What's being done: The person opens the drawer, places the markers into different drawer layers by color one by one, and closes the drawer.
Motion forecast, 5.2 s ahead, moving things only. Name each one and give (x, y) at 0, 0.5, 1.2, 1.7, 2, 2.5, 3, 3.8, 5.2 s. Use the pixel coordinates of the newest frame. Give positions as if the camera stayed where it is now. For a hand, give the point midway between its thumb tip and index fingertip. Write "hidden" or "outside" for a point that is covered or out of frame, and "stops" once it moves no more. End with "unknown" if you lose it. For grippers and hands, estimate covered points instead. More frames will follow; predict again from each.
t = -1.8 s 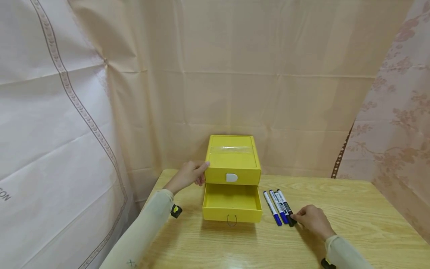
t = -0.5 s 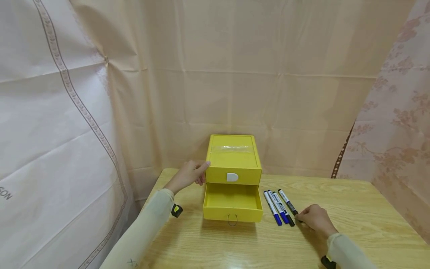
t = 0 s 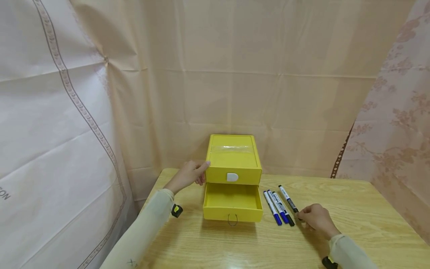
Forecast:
black-capped marker with dark label: (290, 201) (287, 197) (284, 190) (281, 185) (279, 183) (276, 181) (272, 181) (263, 184) (245, 189)
right hand: (298, 216) (296, 213) (293, 206) (289, 202) (288, 200) (284, 198) (282, 198) (274, 200) (258, 203)

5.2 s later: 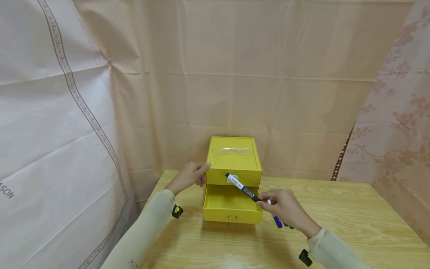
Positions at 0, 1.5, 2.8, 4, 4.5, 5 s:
black-capped marker with dark label: (245, 190) (234, 209) hidden hidden hidden hidden
right hand: (257, 205) (250, 208) (268, 202) (291, 215) (291, 220) (291, 222)

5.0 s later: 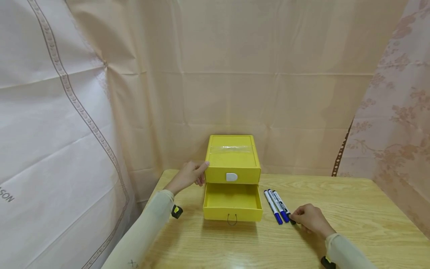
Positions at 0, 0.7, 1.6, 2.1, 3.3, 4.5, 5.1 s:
black-capped white marker: (284, 208) (287, 206) (288, 202) (287, 199) (283, 191) (275, 186) (273, 181)
right hand: (292, 219) (296, 221) (296, 218) (296, 215) (292, 206) (282, 201) (281, 197)

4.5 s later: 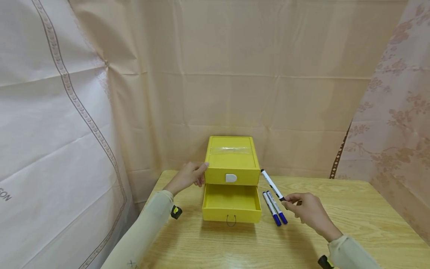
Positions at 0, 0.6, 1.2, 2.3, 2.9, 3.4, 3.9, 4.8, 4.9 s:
black-capped white marker: (274, 187) (272, 182) (266, 185) (244, 191) (239, 192) (236, 196) (235, 206) (237, 209) (237, 209)
right hand: (281, 202) (280, 198) (275, 200) (259, 203) (253, 203) (251, 205) (248, 205) (256, 201) (258, 202)

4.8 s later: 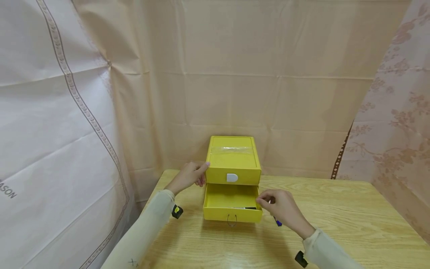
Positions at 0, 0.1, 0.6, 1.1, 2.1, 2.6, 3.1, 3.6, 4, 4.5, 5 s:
yellow drawer with wire loop handle: (232, 211) (232, 211) (232, 211) (232, 211) (232, 211) (232, 211) (233, 210) (232, 209) (232, 207) (233, 204) (232, 200)
right hand: (257, 201) (259, 202) (262, 211) (260, 230) (241, 231) (235, 226) (234, 223) (232, 223) (233, 221) (233, 216) (233, 212)

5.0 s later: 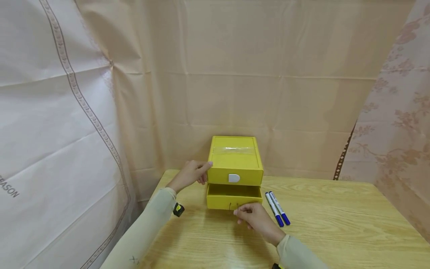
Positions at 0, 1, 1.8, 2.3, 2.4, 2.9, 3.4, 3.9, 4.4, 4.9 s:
yellow drawer with wire loop handle: (234, 200) (234, 194) stops
right hand: (235, 213) (235, 203) (235, 200) (235, 200) (235, 201) (237, 203) (237, 208) stops

